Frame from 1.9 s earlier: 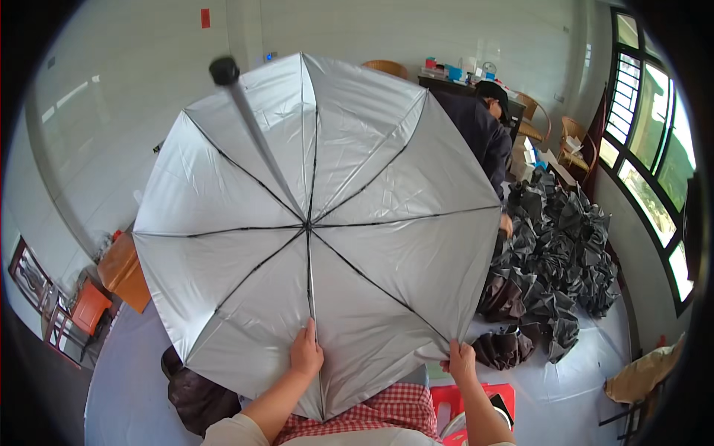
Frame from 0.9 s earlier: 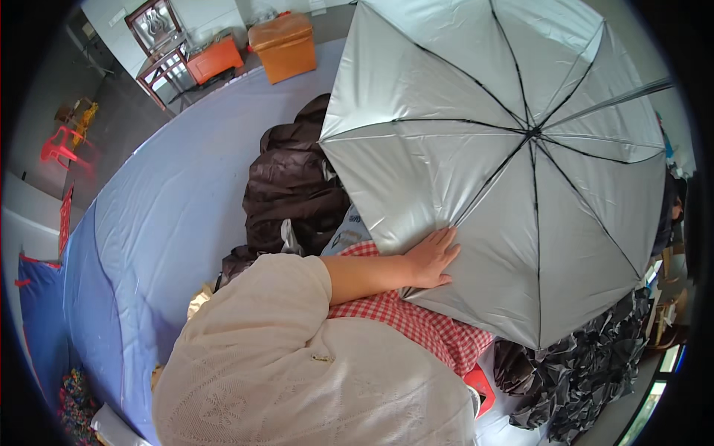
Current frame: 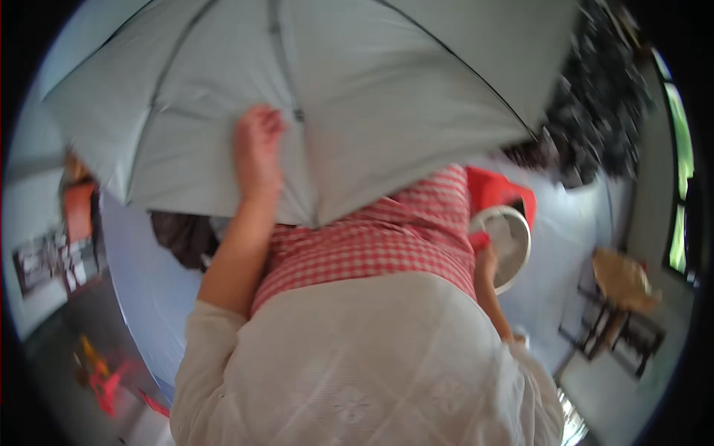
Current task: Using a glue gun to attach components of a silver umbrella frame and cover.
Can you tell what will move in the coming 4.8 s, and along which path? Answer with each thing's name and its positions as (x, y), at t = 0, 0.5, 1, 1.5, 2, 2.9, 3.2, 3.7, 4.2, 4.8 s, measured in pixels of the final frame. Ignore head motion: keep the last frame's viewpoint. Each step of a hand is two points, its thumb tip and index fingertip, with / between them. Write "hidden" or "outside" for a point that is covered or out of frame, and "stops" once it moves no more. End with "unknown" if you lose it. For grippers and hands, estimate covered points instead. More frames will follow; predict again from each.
open silver umbrella: (312, 78) (298, 40) (286, 31) (285, 35) (289, 38) (290, 46) (299, 74) (293, 94) (290, 103) (291, 108)
red and white tagging gun: (477, 242) (557, 215) (331, 36) (337, 44) (339, 33) (333, 35) (358, 35) (359, 148) (348, 139) (347, 131)
left hand: (247, 119)/(261, 109) (286, 41)/(276, 37) (289, 46)/(281, 37) (286, 45)/(282, 34) (288, 46)/(284, 35) (288, 45)/(284, 35) (298, 74)/(288, 75) (299, 124)/(291, 125) (296, 131)/(293, 130) (296, 134)/(290, 133)
right hand: (462, 253)/(478, 244) (566, 236)/(550, 193) (306, 30)/(303, 38) (313, 37)/(310, 45) (315, 28)/(310, 38) (305, 25)/(304, 40) (330, 21)/(322, 42) (336, 134)/(329, 148) (323, 129)/(319, 144) (322, 126)/(321, 143)

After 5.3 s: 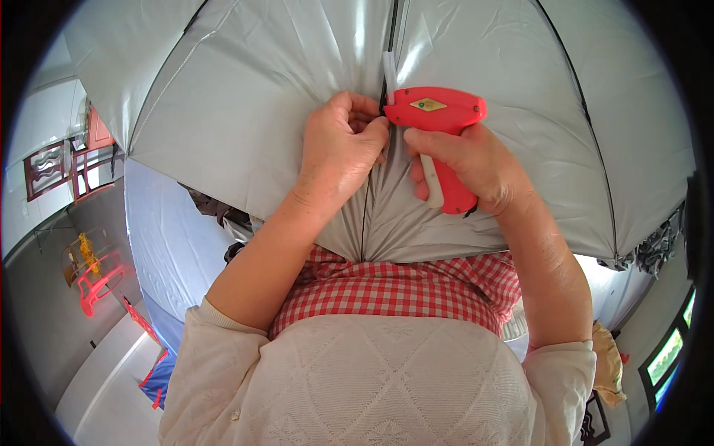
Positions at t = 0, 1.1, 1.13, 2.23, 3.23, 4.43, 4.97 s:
open silver umbrella: (382, 84) (418, 1) outside (416, 10) (376, 74) (390, 72) (424, 25)
red and white tagging gun: (438, 139) (482, 25) (480, 22) (481, 19) (436, 163) (415, 152) (480, 74)
left hand: (382, 122)/(378, 118) (410, 24)/outside (408, 24)/outside (408, 26)/outside (369, 117)/(364, 111) (354, 120)/(349, 111) (400, 5)/outside
right hand: (410, 136)/(409, 143) (455, 6)/(444, 16) (455, 3)/(444, 13) (460, 1)/(442, 14) (419, 146)/(401, 151) (390, 140)/(381, 151) (463, 49)/(444, 63)

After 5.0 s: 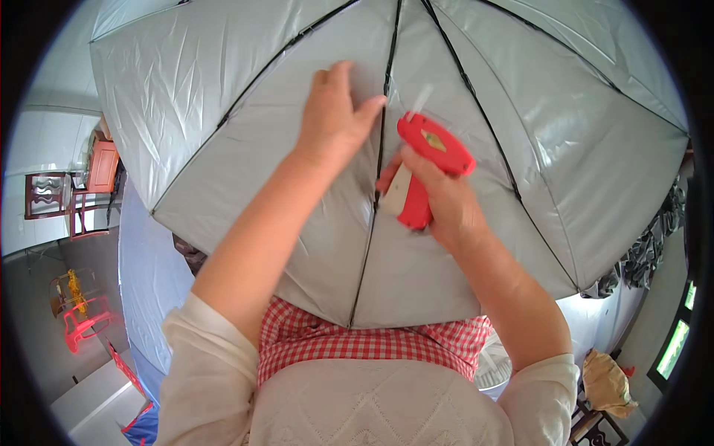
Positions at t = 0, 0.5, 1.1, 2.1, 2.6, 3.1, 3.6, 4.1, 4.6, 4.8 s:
open silver umbrella: (383, 123) (378, 97) (379, 101) (372, 155) (363, 162) (361, 167) (361, 171) (370, 162) (378, 125) (377, 109)
red and white tagging gun: (425, 167) (423, 115) (431, 113) (429, 241) (406, 225) (407, 222) (404, 228) (398, 225) (425, 209) (429, 133)
left hand: (363, 106)/(342, 70) (372, 106)/(370, 84) (374, 107)/(375, 90) (361, 190)/(357, 184) (360, 194)/(357, 189) (358, 193)/(356, 189) (358, 193)/(356, 190) (360, 196)/(360, 193) (286, 119)/(269, 84) (359, 104)/(351, 73)
right hand: (409, 148)/(396, 161) (401, 105)/(394, 106) (414, 102)/(403, 114) (416, 223)/(402, 229) (391, 212)/(383, 216) (391, 210)/(381, 212) (389, 219)/(377, 224) (380, 218)/(371, 220) (414, 193)/(405, 194) (406, 121)/(399, 126)

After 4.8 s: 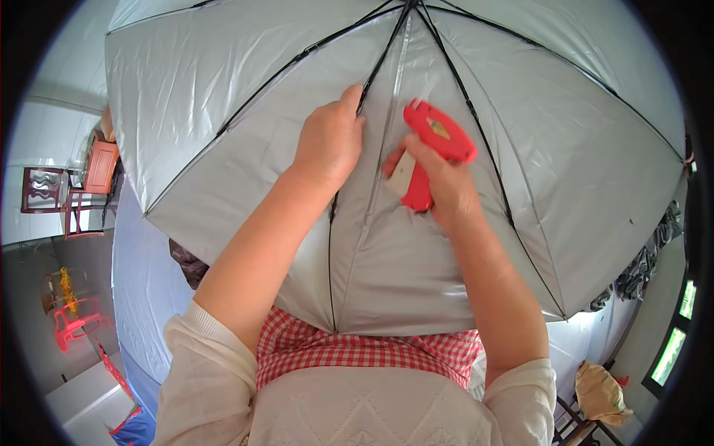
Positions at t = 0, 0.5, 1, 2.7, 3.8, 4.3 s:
open silver umbrella: (379, 128) (377, 120) (379, 122) (358, 189) (384, 142) (385, 123)
red and white tagging gun: (430, 154) (425, 139) (434, 126) (400, 257) (425, 237) (435, 149)
left hand: (362, 122)/(356, 91) (377, 128)/(372, 101) (378, 128)/(378, 105) (352, 218)/(351, 219) (283, 141)/(268, 96) (379, 136)/(381, 109)
right hand: (408, 142)/(401, 146) (406, 128)/(399, 130) (415, 118)/(409, 130) (386, 248)/(373, 255) (421, 213)/(406, 225) (421, 134)/(411, 138)

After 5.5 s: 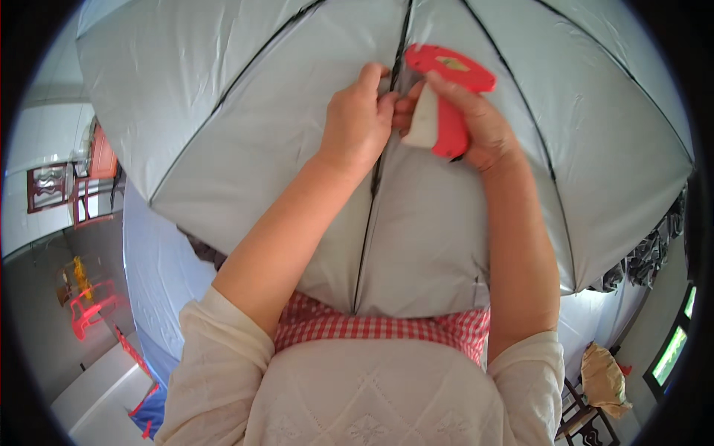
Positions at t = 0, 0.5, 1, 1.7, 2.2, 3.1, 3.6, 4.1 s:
open silver umbrella: (393, 100) (371, 137) (371, 142) (383, 137) (395, 104) (387, 84) (391, 88) (373, 128)
red and white tagging gun: (446, 97) (411, 233) (404, 220) (400, 216) (446, 201) (438, 97) (439, 86) (455, 178)
left hand: (390, 102)/(384, 83) (363, 176)/(356, 170) (364, 179)/(362, 177) (363, 178)/(363, 178) (278, 99)/(257, 61) (385, 102)/(382, 68) (387, 104)/(385, 68) (368, 169)/(361, 160)
right hand: (431, 84)/(418, 100) (395, 219)/(383, 223) (391, 206)/(377, 213) (380, 201)/(371, 211) (436, 177)/(417, 187) (417, 82)/(409, 93) (419, 70)/(409, 88) (449, 148)/(428, 162)

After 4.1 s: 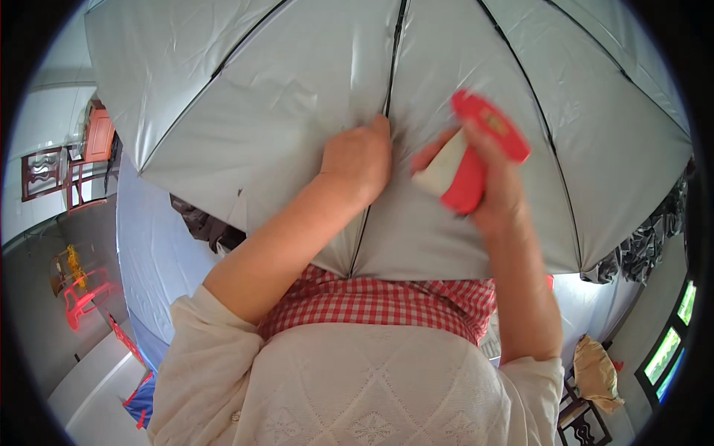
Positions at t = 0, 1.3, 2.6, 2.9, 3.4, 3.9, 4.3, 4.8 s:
open silver umbrella: (388, 100) (379, 118) (401, 40) (400, 43) (400, 48) (400, 51) (401, 49) (404, 60)
red and white tagging gun: (474, 153) (417, 190) (458, 62) (447, 70) (451, 64) (451, 64) (458, 59) (452, 54)
left hand: (381, 141)/(375, 133) (370, 150)/(366, 149) (398, 62)/(392, 30) stops
right hand: (470, 122)/(447, 135) (400, 170)/(386, 184) (435, 44)/(425, 54) (427, 57)/(419, 62) (429, 51)/(421, 57) (429, 49)/(420, 57) (440, 44)/(428, 57) (428, 39)/(421, 53)

